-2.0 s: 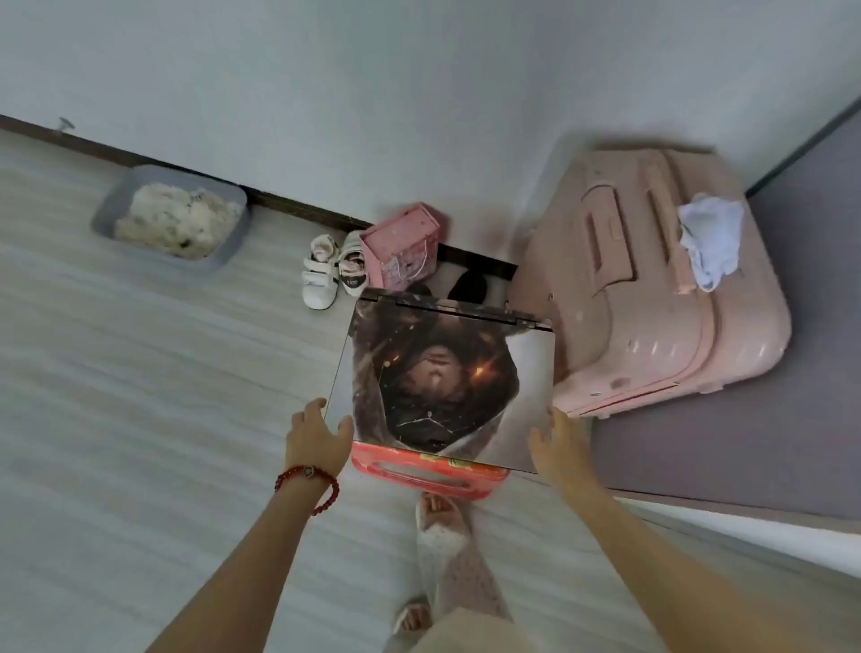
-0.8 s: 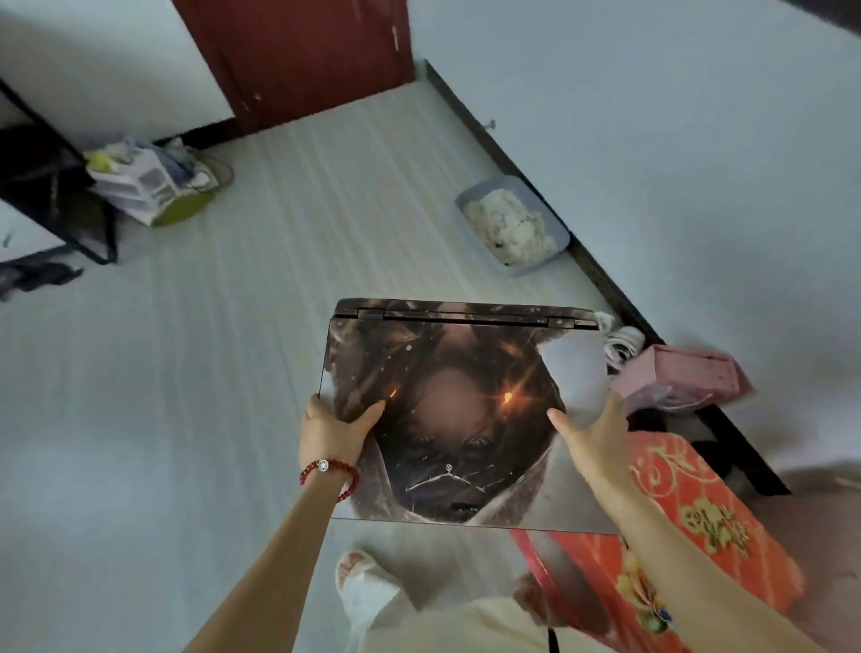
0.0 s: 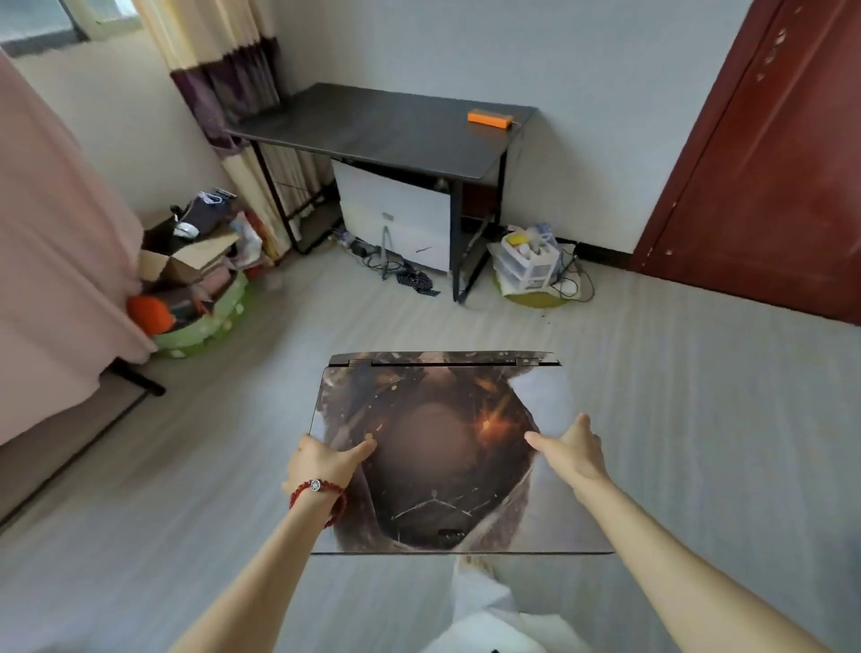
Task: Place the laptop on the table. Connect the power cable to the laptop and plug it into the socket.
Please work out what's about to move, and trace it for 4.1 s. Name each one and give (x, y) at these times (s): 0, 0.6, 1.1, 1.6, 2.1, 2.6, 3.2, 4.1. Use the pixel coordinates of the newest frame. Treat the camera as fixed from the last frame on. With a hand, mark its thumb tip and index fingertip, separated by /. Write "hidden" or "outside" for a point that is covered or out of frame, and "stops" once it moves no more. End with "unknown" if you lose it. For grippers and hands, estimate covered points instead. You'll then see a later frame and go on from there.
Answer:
laptop with portrait artwork on lid: (451, 447) (357, 231) (340, 141) (346, 106) (374, 106) (393, 113) (391, 110) hidden
left hand: (374, 434)/(327, 451) (308, 230)/(274, 250) (303, 136)/(278, 150) (319, 98)/(301, 107) (354, 102)/(340, 107) (373, 105)/(358, 110) (367, 110)/(357, 109) (188, 167)/(188, 172)
right hand: (527, 434)/(579, 420) (400, 215)/(431, 207) (373, 129)/(398, 126) (373, 99)/(394, 101) (396, 101)/(412, 106) (417, 112)/(432, 114) (411, 113)/(430, 111) (218, 145)/(216, 151)

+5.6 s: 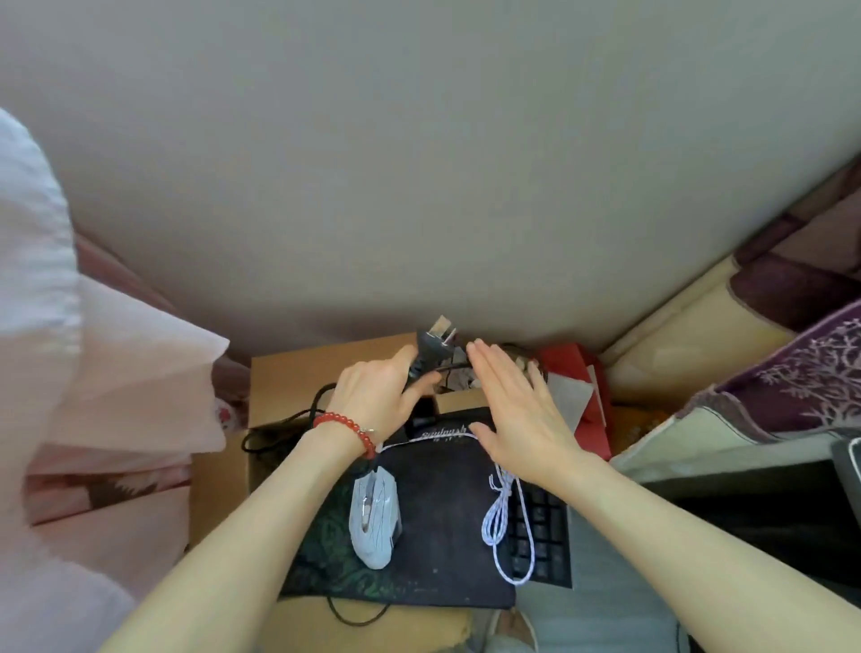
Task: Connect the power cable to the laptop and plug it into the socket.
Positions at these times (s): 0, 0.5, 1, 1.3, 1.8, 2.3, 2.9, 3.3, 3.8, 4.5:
black power adapter with cable: (428, 364) (458, 349) outside outside hidden hidden hidden hidden hidden hidden
left hand: (437, 366)/(423, 340) (411, 181)/(408, 215) unknown
right hand: (472, 418)/(474, 339) (442, 284)/(427, 253) unknown

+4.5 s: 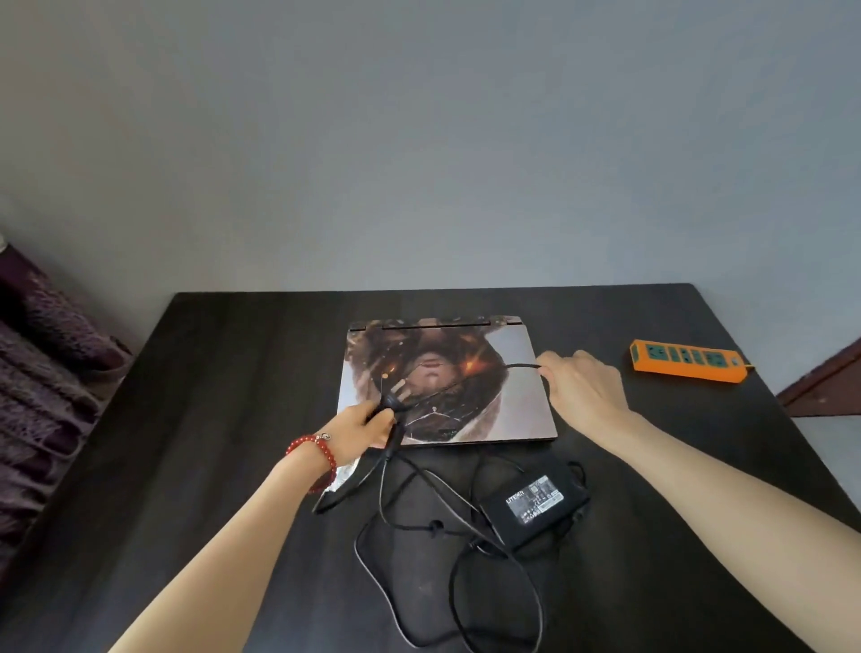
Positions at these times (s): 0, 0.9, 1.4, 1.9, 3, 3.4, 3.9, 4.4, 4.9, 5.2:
black power adapter with cable: (533, 502) (544, 456) (532, 389) (530, 390) (528, 386) (527, 386) (527, 385) (527, 386) (526, 384) (531, 447)
left hand: (389, 413)/(390, 427) (438, 342)/(432, 335) (457, 321)/(455, 327) (458, 316)/(457, 326) (453, 319)/(451, 328) (454, 320)/(455, 325) (454, 320)/(453, 328) (454, 320)/(454, 312) (452, 321)/(452, 315) (422, 320)/(428, 315)
right hand: (556, 375)/(545, 366) (528, 299)/(524, 308) (492, 306)/(489, 308) (485, 312)/(475, 305) (481, 315)/(463, 310) (480, 312)/(465, 311) (475, 313)/(460, 311) (476, 315)/(462, 313) (473, 316)/(462, 315) (471, 320)/(463, 317)

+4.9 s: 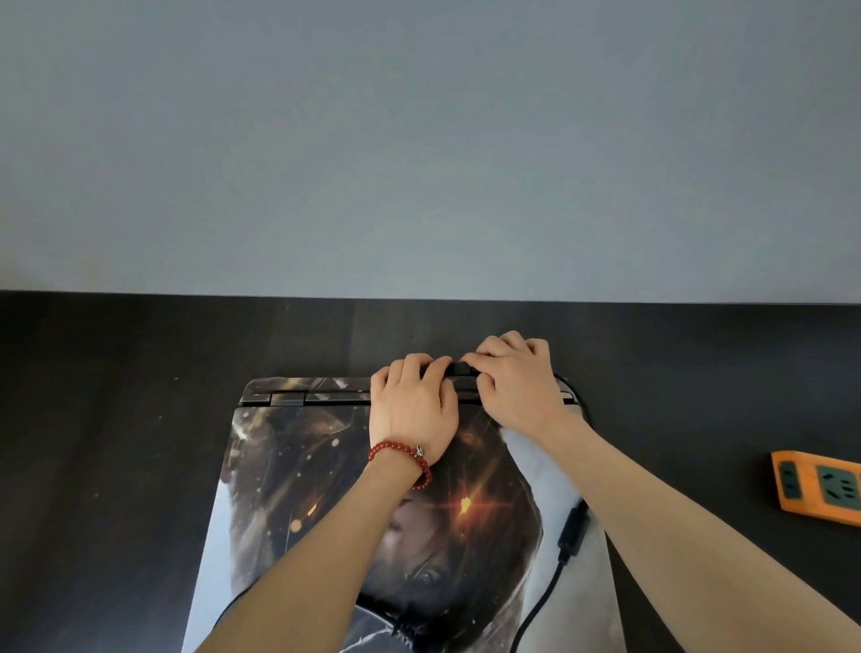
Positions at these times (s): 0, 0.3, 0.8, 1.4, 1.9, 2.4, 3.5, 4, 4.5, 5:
black power adapter with cable: (573, 530) outside outside outside outside outside outside outside outside outside
left hand: (441, 379)/(444, 358) (377, 405)/(392, 388) (241, 610)/(254, 593) (847, 569)/(852, 512) (795, 460)/(786, 432) (721, 388)/(720, 368) (616, 485)/(572, 428) (616, 486)/(569, 426) outside outside
right hand: (483, 365)/(462, 354) (477, 414)/(462, 393) (431, 612)/(420, 569) outside outside outside (848, 484)/(839, 470) (846, 482)/(836, 464) outside outside

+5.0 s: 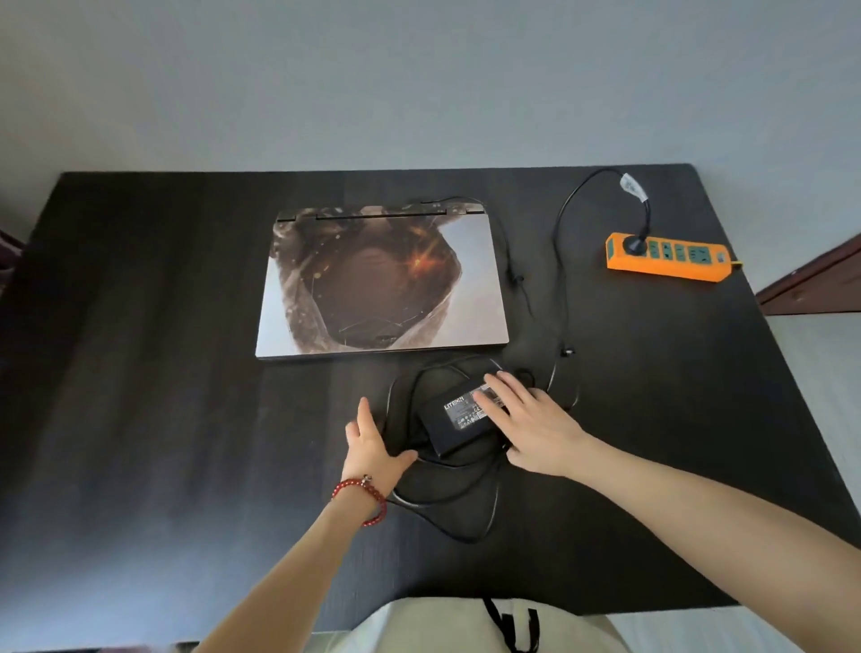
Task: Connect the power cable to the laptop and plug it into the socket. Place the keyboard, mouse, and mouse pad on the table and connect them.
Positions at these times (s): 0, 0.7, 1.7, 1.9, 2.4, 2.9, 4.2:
black power adapter with cable: (465, 413) (497, 376) (548, 147) (547, 169) (550, 171) (549, 166) hidden
left hand: (414, 451)/(364, 397) (462, 389)/(447, 399) (494, 157)/(494, 151) (492, 178)/(490, 173) (503, 237)/(490, 195) (516, 233)/(508, 204) outside
right hand: (508, 444)/(475, 388) (556, 402)/(536, 354) (585, 186)/(580, 140) (588, 194)/(577, 159) (540, 250)/(525, 216) (571, 223)/(548, 189) outside

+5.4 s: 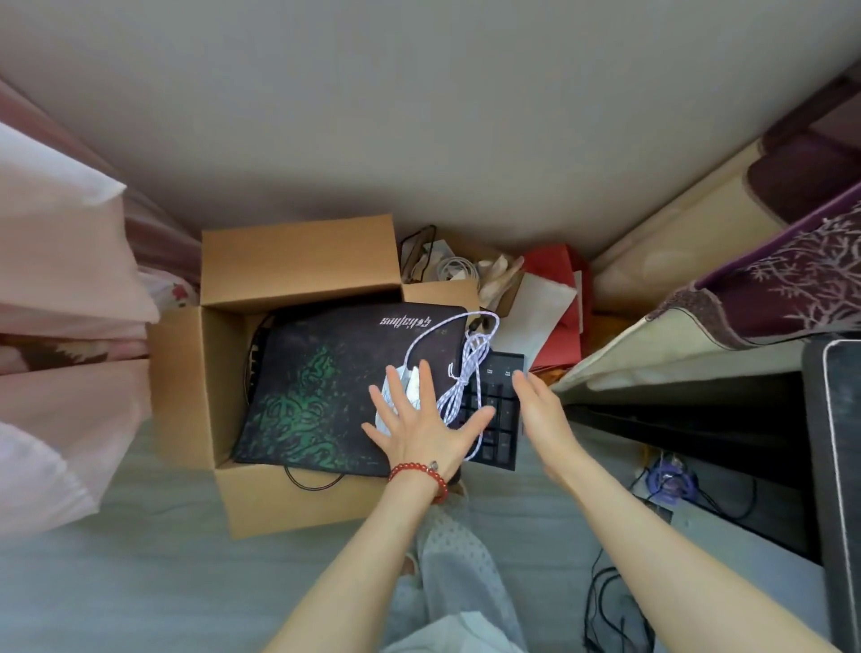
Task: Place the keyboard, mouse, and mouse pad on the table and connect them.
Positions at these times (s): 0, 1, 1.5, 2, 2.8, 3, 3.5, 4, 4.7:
black keyboard: (490, 411) (473, 412) (355, 410) outside hidden hidden hidden outside outside
white wired mouse: (400, 399) (394, 401) (232, 407) outside hidden hidden hidden outside outside
black mouse pad with green pattern: (350, 390) (340, 387) (272, 385) (110, 526) hidden hidden hidden outside outside
left hand: (486, 408)/(424, 362) (430, 394)/(418, 360) (267, 421)/(263, 397) outside unknown
right hand: (513, 372)/(497, 369) (484, 382)/(514, 367) (367, 366)/(410, 329) (317, 557)/(497, 381) unknown

